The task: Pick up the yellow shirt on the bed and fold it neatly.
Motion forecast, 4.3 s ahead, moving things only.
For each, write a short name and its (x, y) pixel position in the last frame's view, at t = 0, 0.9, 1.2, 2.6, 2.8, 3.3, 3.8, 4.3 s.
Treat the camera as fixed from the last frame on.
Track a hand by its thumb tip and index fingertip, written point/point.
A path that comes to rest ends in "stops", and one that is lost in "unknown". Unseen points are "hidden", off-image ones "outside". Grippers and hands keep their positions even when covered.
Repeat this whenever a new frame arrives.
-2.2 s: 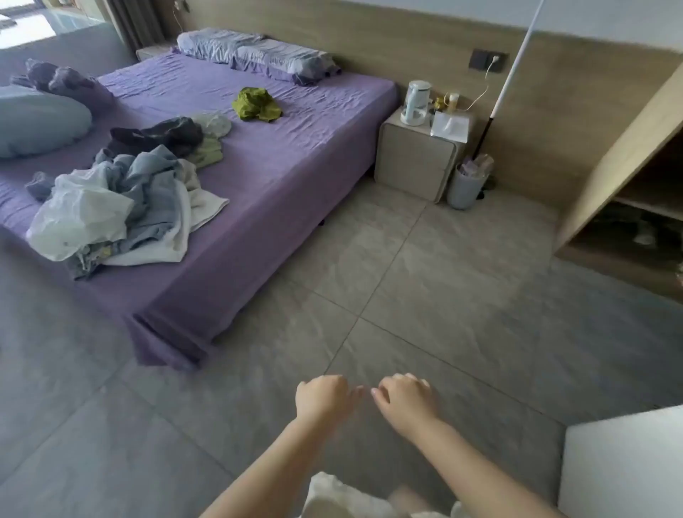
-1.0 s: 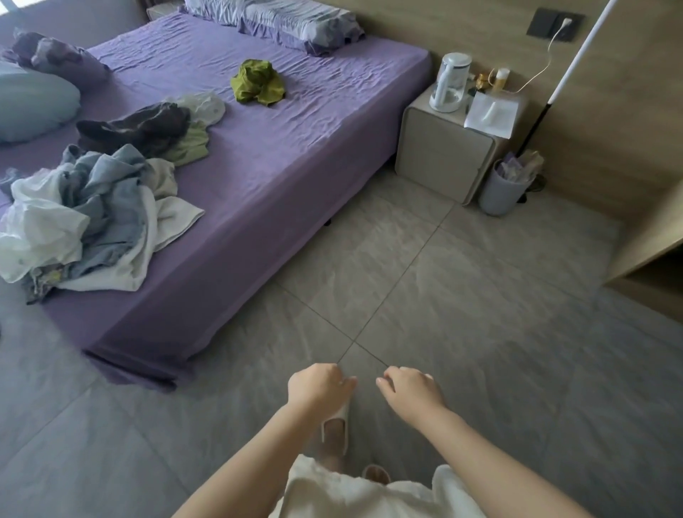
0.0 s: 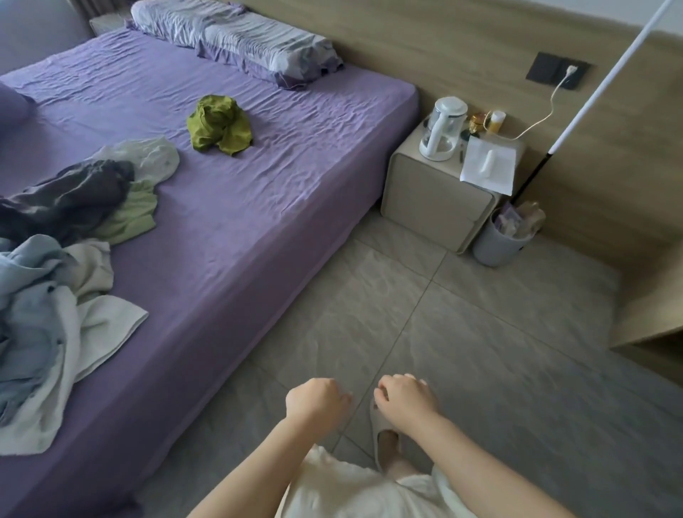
left hand: (350, 391)/(330, 405) (351, 251)/(338, 264) (332, 216)/(321, 228) (305, 137)/(304, 147) (294, 130)/(292, 139) (278, 116)/(277, 123) (250, 103)/(249, 116) (215, 108)/(215, 119)
right hand: (378, 385)/(381, 384) (373, 240)/(375, 244) (359, 205)/(361, 210) (320, 129)/(322, 136) (310, 120)/(312, 127) (291, 106)/(294, 114) (261, 91)/(262, 99) (227, 96)/(226, 101)

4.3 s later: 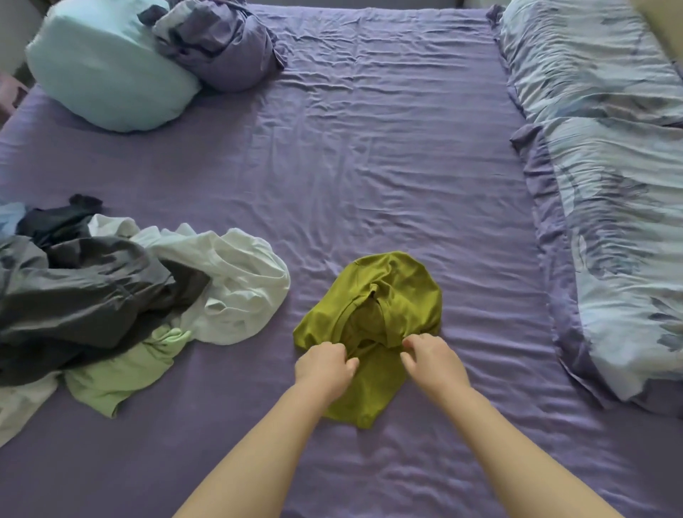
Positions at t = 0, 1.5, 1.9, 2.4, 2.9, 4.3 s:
mustard yellow T-shirt: (371, 326) (398, 385) outside hidden outside hidden
left hand: (355, 353)/(342, 358) (357, 261)/(350, 250) unknown
right hand: (402, 348)/(402, 338) (525, 253)/(503, 257) outside outside/(497, 517) outside unknown

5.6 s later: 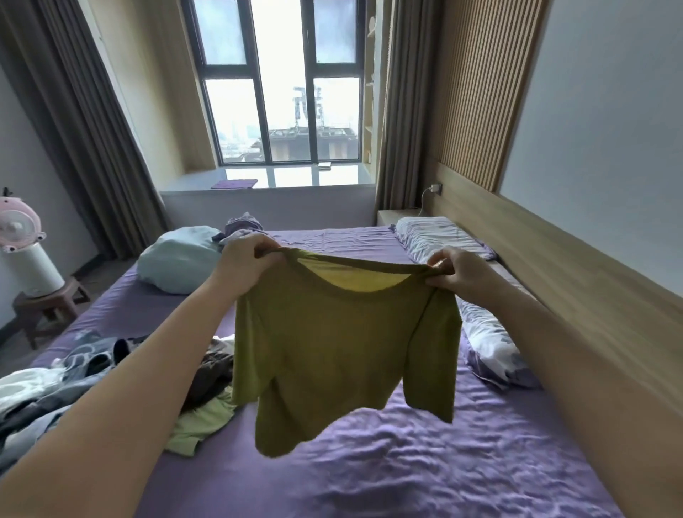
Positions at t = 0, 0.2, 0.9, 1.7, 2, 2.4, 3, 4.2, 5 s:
mustard yellow T-shirt: (344, 342) (348, 351) (378, 367) (372, 382) (375, 433) (381, 450) (376, 430) (395, 427) (378, 445)
left hand: (281, 253)/(280, 247) (274, 250)/(273, 244) (271, 254)/(276, 262) (300, 261)/(299, 269) (314, 335)/(306, 347) (338, 405)/(332, 404) (327, 362)/(328, 362) (395, 361)/(394, 362) (324, 416)/(305, 408)
right hand: (425, 282)/(425, 269) (444, 275)/(435, 271) (434, 243)/(440, 243) (459, 251)/(470, 276) (437, 345)/(439, 349) (431, 391)/(432, 392) (405, 365)/(402, 363) (452, 397)/(459, 396) (358, 397)/(360, 396)

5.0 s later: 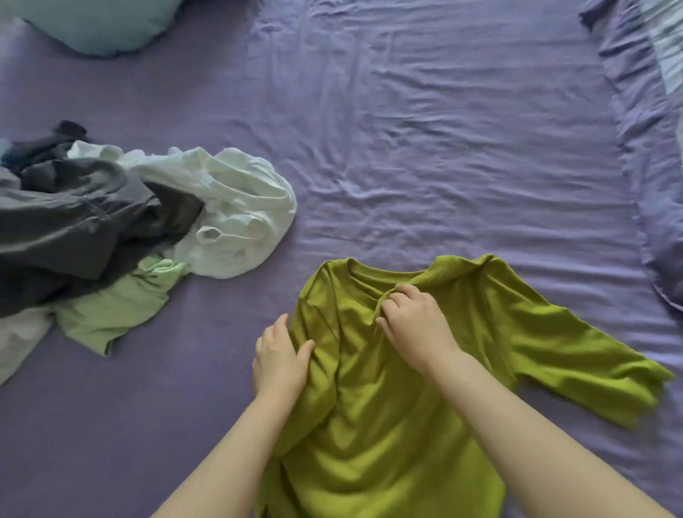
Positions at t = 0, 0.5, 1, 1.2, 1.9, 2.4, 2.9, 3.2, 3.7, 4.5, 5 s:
mustard yellow T-shirt: (400, 417) (381, 416) (356, 402) (345, 397) (359, 381) (342, 384) (315, 381) (338, 378) (353, 400) (370, 418) (362, 438)
left hand: (310, 336)/(282, 312) (258, 343)/(259, 345) (230, 319)/(222, 317) (209, 290)/(206, 290) (184, 300)/(191, 304) (173, 328)/(176, 316) (150, 342)/(129, 306) (160, 343)/(178, 315) (169, 343)/(171, 306) (300, 516)/(286, 475) outside
right hand: (379, 317)/(386, 309) (313, 274)/(310, 264) (308, 248)/(312, 244) (313, 233)/(317, 229) (243, 325)/(250, 297) (247, 312)/(232, 289) (219, 293)/(220, 288) (218, 307)/(214, 292) (247, 346)/(256, 312) outside/(474, 479) outside

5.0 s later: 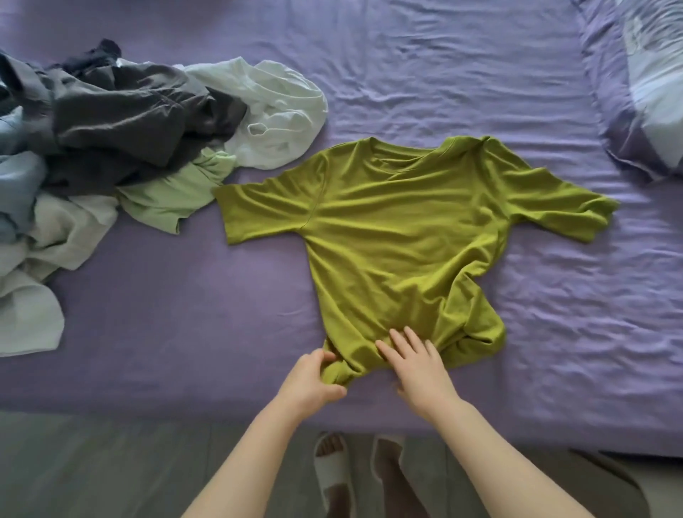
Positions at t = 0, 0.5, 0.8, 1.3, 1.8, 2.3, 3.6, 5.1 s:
mustard yellow T-shirt: (403, 256) (397, 256) (393, 263) (394, 274) (393, 262) (396, 251) (388, 273) (401, 277)
left hand: (347, 389)/(337, 358) (316, 372)/(317, 378) (312, 366)/(324, 393) (322, 435)/(326, 395) (296, 350)/(313, 346) (289, 324)/(315, 324) (404, 361)/(417, 336) (333, 400)/(297, 385)
right hand: (393, 373)/(376, 332) (372, 384)/(394, 354) (352, 378)/(346, 372) (387, 405)/(400, 420) (417, 350)/(412, 361) (377, 364)/(380, 348) (467, 351)/(475, 330) (455, 428)/(465, 418)

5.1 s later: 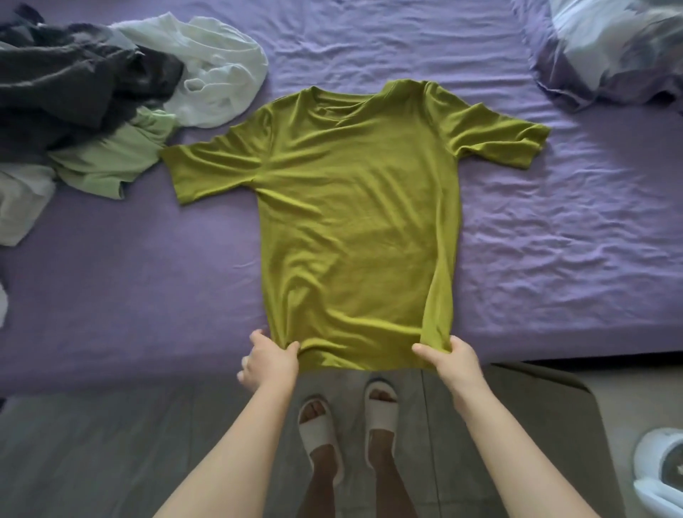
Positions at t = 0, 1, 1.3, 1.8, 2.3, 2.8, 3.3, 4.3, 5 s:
mustard yellow T-shirt: (357, 224) (356, 228) (356, 228) (356, 228) (356, 228) (360, 212) (368, 202) (359, 202) (358, 208)
left hand: (295, 341)/(259, 332) (336, 341)/(334, 306) (352, 333)/(351, 316) (398, 249)/(409, 219) (397, 234)/(423, 199) (450, 163)/(454, 139) (398, 72)/(395, 73) (406, 94)/(394, 115) (393, 135)/(373, 101)
right hand: (411, 347)/(421, 339) (443, 340)/(446, 309) (466, 303)/(461, 294) (457, 219)/(462, 210) (479, 208)/(481, 201) (469, 146)/(468, 144) (492, 119)/(493, 112) (441, 99)/(432, 105) (450, 160)/(451, 145)

